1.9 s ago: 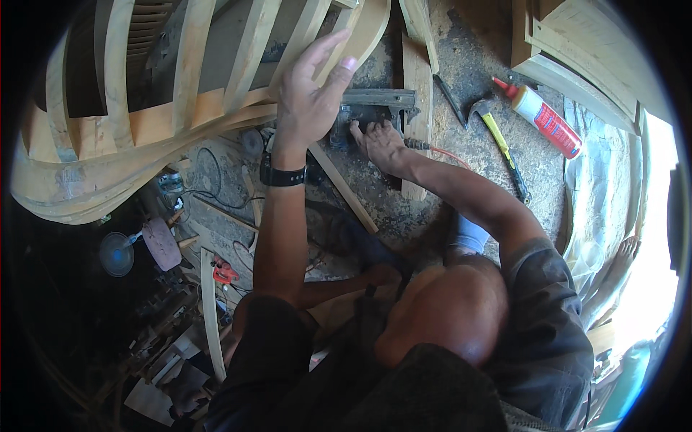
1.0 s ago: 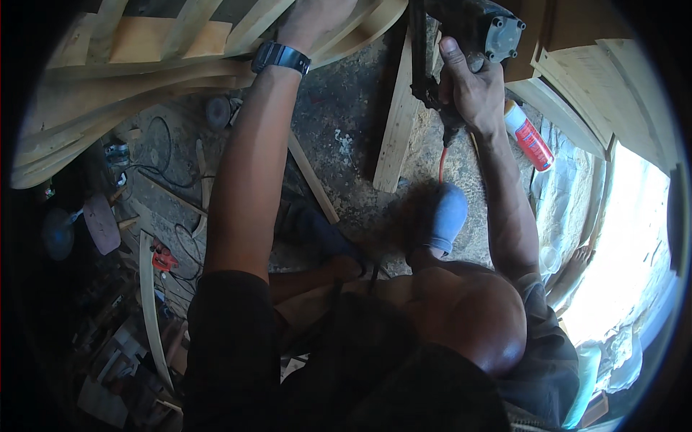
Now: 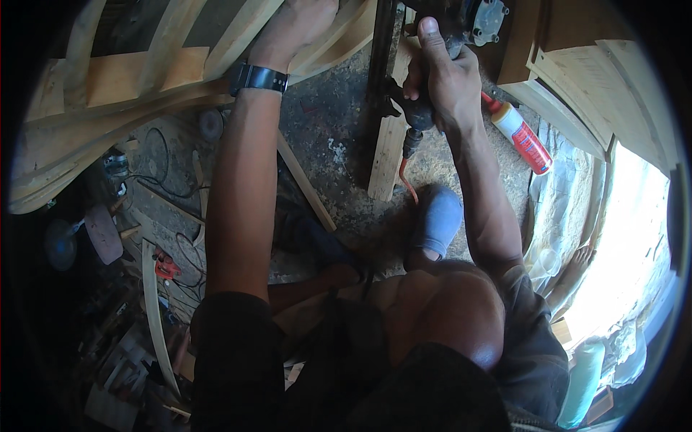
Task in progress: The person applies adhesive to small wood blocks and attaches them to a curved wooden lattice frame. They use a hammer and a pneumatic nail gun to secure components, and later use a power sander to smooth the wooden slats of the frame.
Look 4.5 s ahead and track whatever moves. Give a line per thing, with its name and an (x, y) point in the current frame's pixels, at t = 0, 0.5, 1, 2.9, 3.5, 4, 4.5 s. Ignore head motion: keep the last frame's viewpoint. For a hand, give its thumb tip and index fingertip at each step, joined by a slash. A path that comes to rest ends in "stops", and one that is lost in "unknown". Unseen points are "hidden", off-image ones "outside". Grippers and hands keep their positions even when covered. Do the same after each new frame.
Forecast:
dark pneumatic nail gun: (430, 45) (428, 51) (425, 51) (434, 47) (428, 45) (423, 48) (374, 107)
right hand: (425, 21)/(415, 59) (419, 28)/(410, 57) (416, 26)/(407, 61) outside/(425, 51) outside/(427, 57) (415, 4)/(417, 48) (360, 98)/(361, 126)

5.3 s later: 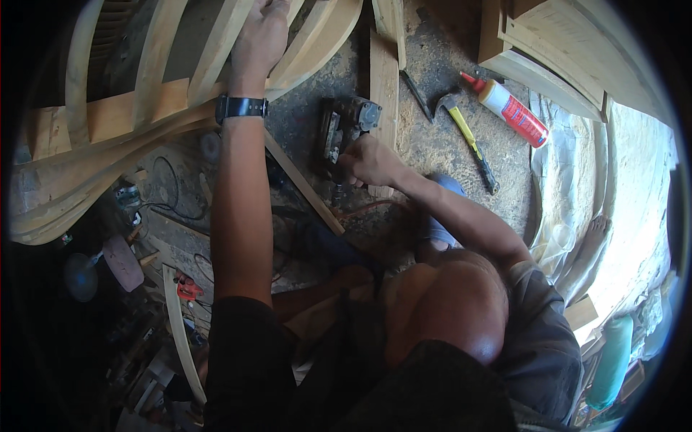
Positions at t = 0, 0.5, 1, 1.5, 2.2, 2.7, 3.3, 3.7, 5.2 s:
right hand: (341, 151)/(345, 145) (317, 40)/outside (315, 19)/outside (304, 20)/outside (334, 36)/outside (333, 43)/outside outside outside (279, 17)/outside

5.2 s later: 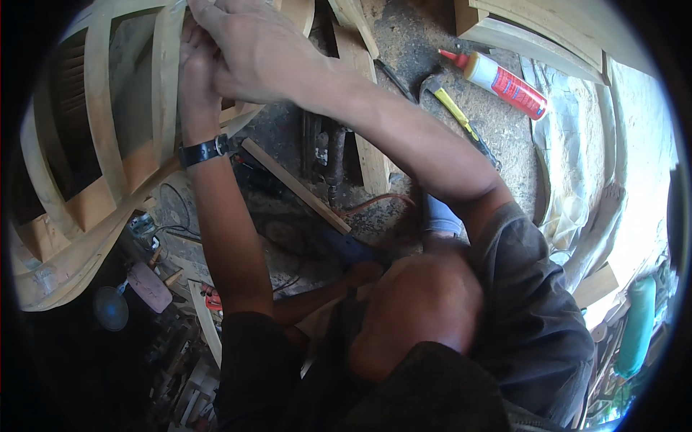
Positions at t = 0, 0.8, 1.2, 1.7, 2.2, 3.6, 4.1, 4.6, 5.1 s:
left hand: (221, 32)/(219, 8) (215, 24)/(208, 8) (216, 20)/(209, 6) (230, 22)/(223, 6) (240, 26)/(243, 4) (245, 35)/(245, 13) (238, 38)/(233, 14) (239, 40)/(218, 23) (268, 211)/(266, 175)
right hand: (219, 52)/(207, 0) (471, 64)/(467, 45) (476, 63)/(464, 42) (436, 23)/(397, 3) (211, 44)/outside (221, 61)/outside (216, 50)/outside (264, 30)/outside (250, 39)/outside

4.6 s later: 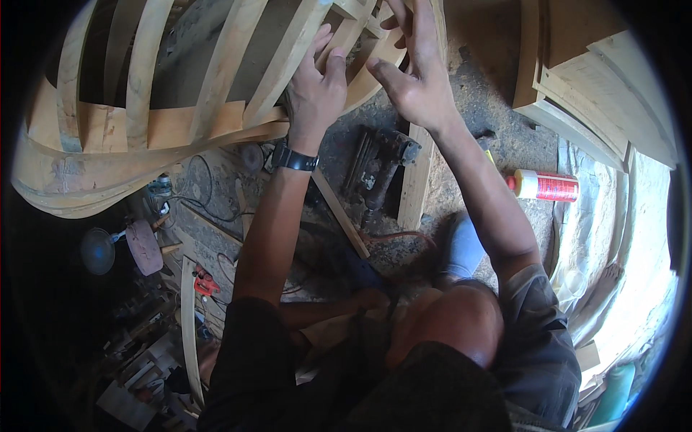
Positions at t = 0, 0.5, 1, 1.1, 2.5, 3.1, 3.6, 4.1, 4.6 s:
angle grinder with sanding disc: (257, 160) (257, 160) (257, 160) (257, 160) (278, 179) (280, 180) (273, 209) (353, 213) (404, 171)
left hand: (341, 54)/(325, 30) (314, 212)/(321, 180) (308, 239)/(310, 208) (307, 235)/(308, 206) (287, 182)/(290, 182) (291, 184)/(291, 186) (282, 228)/(284, 221) (331, 253)/(339, 222) (370, 224)/(376, 198)
right hand: (375, 56)/outside (362, 58)/outside (402, 107)/(399, 35) (415, 145)/(412, 97) (392, 102)/(408, 46) (394, 71)/(423, 18) (383, 78)/(400, 39) (416, 129)/(422, 143) (384, 177)/(394, 139)

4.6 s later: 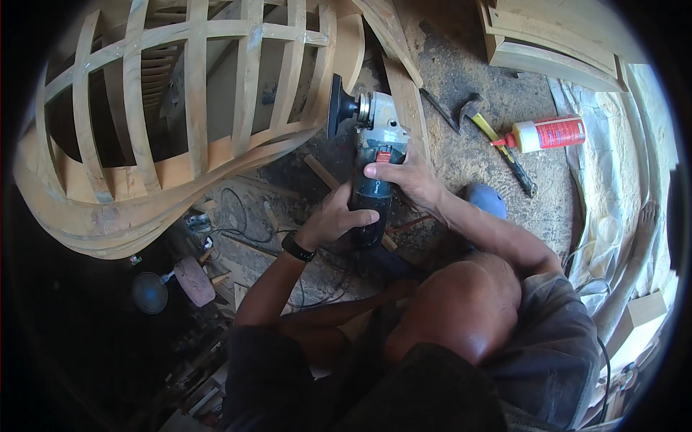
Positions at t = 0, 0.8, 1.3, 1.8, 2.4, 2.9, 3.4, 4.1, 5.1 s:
angle grinder with sanding disc: (378, 158) (366, 143) (368, 108) (361, 94) (370, 96) (375, 95) (376, 99) (373, 97) (367, 93)
left hand: (373, 215)/(378, 190) (397, 202)/(368, 173) (397, 170)/(369, 140) (155, 207)/(131, 198) (69, 241)/(52, 238) (68, 231)/(75, 219) stops
right hand: (367, 168)/(376, 130) (363, 160)/(372, 109) (354, 107)/(379, 85) (348, 88)/(382, 64) (358, 83)/(383, 67) (361, 88)/(393, 67) (369, 90)/(397, 73) (364, 87)/(391, 70) (351, 90)/(383, 63)

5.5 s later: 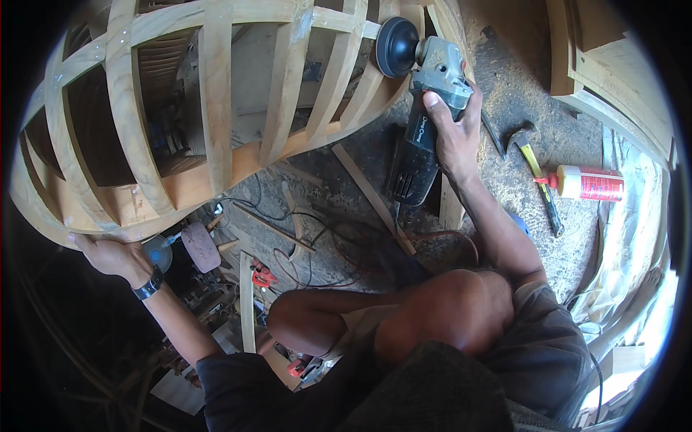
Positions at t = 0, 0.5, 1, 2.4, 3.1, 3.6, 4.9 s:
angle grinder with sanding disc: (432, 105) (445, 114) (435, 113) (426, 118) (422, 109) (423, 114) (421, 103)
right hand: (425, 95)/(451, 77) (449, 101)/(465, 86) (434, 101)/(449, 86) (421, 111)/(446, 88) (413, 108)/(444, 78) stops

